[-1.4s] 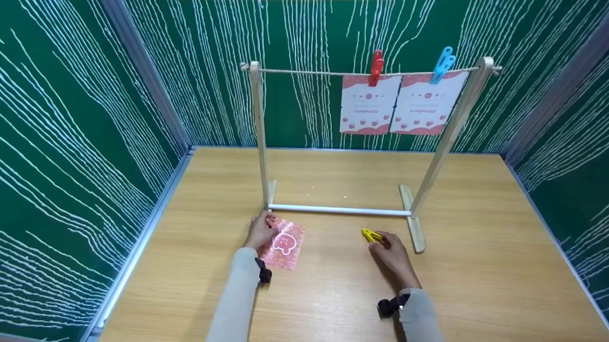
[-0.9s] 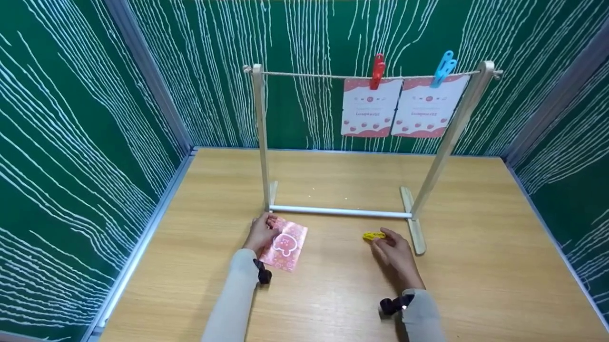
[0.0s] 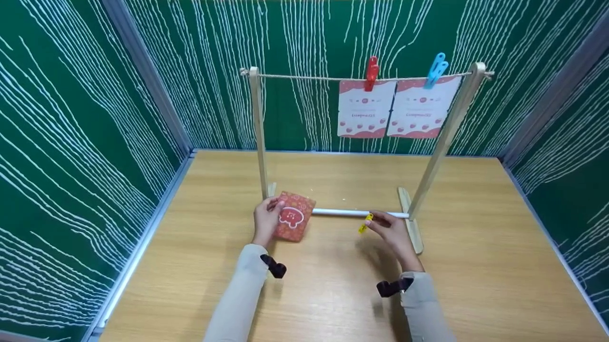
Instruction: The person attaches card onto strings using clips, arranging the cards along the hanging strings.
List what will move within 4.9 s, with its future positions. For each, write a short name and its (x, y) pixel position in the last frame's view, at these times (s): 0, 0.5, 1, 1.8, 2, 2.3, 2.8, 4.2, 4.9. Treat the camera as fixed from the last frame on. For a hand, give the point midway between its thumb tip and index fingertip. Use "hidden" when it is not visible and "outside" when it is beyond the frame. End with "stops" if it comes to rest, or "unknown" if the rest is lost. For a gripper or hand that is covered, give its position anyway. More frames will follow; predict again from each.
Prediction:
red card with bear picture: (293, 217) (298, 197) (301, 175) (302, 146) (303, 139) (303, 129) (303, 119) (304, 108) (303, 111)
yellow clothespin: (365, 223) (357, 205) (346, 181) (333, 137) (331, 125) (330, 113) (327, 94) (315, 71) (307, 78)
left hand: (295, 198) (296, 181) (297, 160) (295, 129) (296, 123) (296, 113) (295, 101) (294, 89) (294, 92)
right hand: (381, 215) (372, 197) (361, 173) (351, 130) (350, 118) (348, 105) (347, 86) (336, 61) (322, 62)

